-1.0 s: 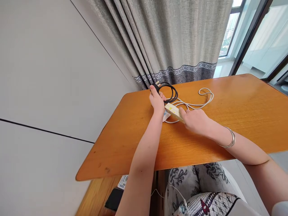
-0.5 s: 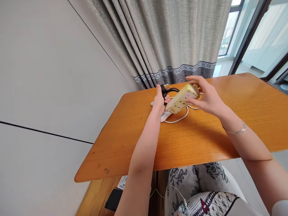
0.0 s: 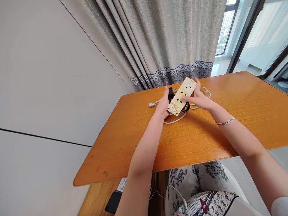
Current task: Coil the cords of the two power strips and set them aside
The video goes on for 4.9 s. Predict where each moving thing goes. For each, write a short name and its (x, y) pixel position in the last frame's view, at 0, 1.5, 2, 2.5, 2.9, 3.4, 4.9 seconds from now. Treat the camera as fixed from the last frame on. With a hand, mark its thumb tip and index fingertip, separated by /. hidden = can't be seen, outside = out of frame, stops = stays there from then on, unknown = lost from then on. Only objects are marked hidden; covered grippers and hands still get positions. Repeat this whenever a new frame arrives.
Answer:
cream power strip with black cord: (182, 97) (231, 85) (232, 84) (232, 86) stops
left hand: (166, 85)/(177, 91) (171, 93)/(174, 93) (169, 91)/(172, 92) (171, 92)/(173, 93) (171, 92)/(174, 93) (171, 92)/(174, 93) (174, 105)/(173, 103)
right hand: (181, 94)/(188, 77) (232, 81)/(236, 84) (228, 87)/(229, 88) (222, 92)/(223, 92) (223, 91)/(223, 91) (223, 91)/(223, 91) (183, 104)/(184, 104)

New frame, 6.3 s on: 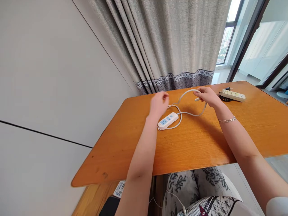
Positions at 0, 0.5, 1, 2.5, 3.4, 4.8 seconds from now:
white and blue power strip with white cord: (168, 121) (162, 119) (165, 123) (162, 128) (164, 133) (141, 124)
left hand: (168, 100)/(169, 98) (197, 116)/(197, 112) (157, 85)/(164, 95) (108, 82)/(125, 79) (122, 82)/(131, 77) (58, 100)/(41, 83)
right hand: (193, 93)/(195, 94) (204, 86)/(205, 82) (203, 88)/(205, 88) (187, 110)/(190, 109) (188, 109)/(185, 98) (228, 66)/(225, 71)

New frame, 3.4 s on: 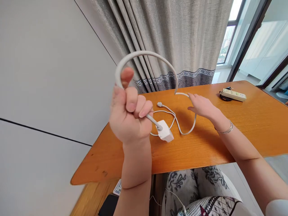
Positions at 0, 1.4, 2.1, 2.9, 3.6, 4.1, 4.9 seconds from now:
white and blue power strip with white cord: (165, 131) (144, 121) (154, 130) (176, 133) (161, 110) (172, 114) (173, 133)
left hand: (124, 79)/(133, 73) (58, 96)/(39, 79) (113, 86)/(115, 72) (183, 97)/(187, 91) (152, 79)/(160, 83) (181, 94)/(182, 97) (182, 99)/(177, 110)
right hand: (189, 108)/(186, 97) (230, 65)/(227, 70) (193, 95)/(191, 94) (195, 84)/(190, 88) (186, 110)/(182, 105) (181, 113)/(176, 105) (190, 89)/(188, 99)

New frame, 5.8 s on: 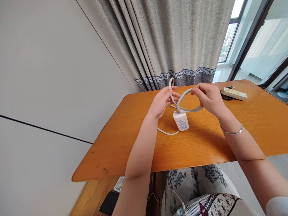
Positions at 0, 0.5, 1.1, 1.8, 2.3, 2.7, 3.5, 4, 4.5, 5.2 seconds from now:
white and blue power strip with white cord: (181, 121) (178, 126) (182, 120) (184, 112) (177, 134) (176, 131) (173, 124) (181, 120) (179, 123) (180, 125)
left hand: (176, 89)/(178, 90) (187, 98)/(189, 101) (182, 92)/(182, 105) (173, 85)/(172, 87) (182, 109)/(181, 110) (182, 108)/(182, 107) (176, 100)/(177, 99) (176, 87)/(182, 99) (180, 95)/(183, 94) (184, 94)/(181, 85)
right hand: (190, 88)/(191, 96) (187, 95)/(187, 91) (192, 89)/(197, 97) (197, 82)/(198, 90) (185, 94)/(193, 100) (185, 99)/(185, 97) (186, 97)/(187, 97) (199, 81)/(193, 87) (209, 74)/(201, 83) (188, 90)/(189, 96)

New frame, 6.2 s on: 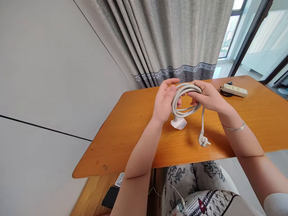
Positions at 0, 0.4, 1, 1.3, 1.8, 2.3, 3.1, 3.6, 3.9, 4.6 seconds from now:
white and blue power strip with white cord: (179, 123) (171, 128) (182, 125) (186, 122) (183, 122) (180, 116) (194, 103) (193, 109) (193, 110) (195, 111)
left hand: (173, 79)/(176, 81) (192, 110)/(190, 108) (190, 112)/(191, 107) (185, 102)/(188, 99) (187, 95)/(181, 98) (170, 91)/(167, 98) (188, 108)/(186, 110) (187, 111)/(185, 115) (184, 112)/(184, 109) (185, 114)/(188, 114)
right hand: (184, 94)/(189, 94) (185, 90)/(192, 90) (189, 91)/(194, 91) (193, 88)/(200, 89) (186, 85)/(193, 87) (180, 126)/(180, 117) (196, 97)/(194, 90) (193, 107)/(194, 104) (193, 106)/(195, 103) (195, 104)/(195, 99)

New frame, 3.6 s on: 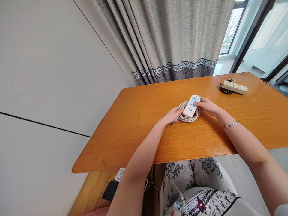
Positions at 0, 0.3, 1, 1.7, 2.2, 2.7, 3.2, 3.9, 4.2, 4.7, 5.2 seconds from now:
white and blue power strip with white cord: (192, 106) (192, 108) (194, 109) (199, 108) (206, 111) (235, 108) (255, 104) (253, 104) (253, 105) (251, 103) (249, 103)
left hand: (186, 108)/(183, 112) (182, 110)/(182, 106) (183, 112)/(187, 112) (183, 104)/(187, 109) (190, 109)/(192, 114) (190, 112)/(192, 116) (192, 115)/(193, 117) (192, 118)/(193, 118) stops
right hand: (192, 104)/(192, 101) (192, 104)/(194, 100) (194, 101)/(194, 97) (176, 123)/(182, 117) (190, 131)/(192, 129) (228, 125)/(231, 130) (251, 123)/(259, 126) (240, 119)/(243, 120) (240, 119)/(243, 119) (244, 112)/(244, 108) (248, 108)/(254, 101)

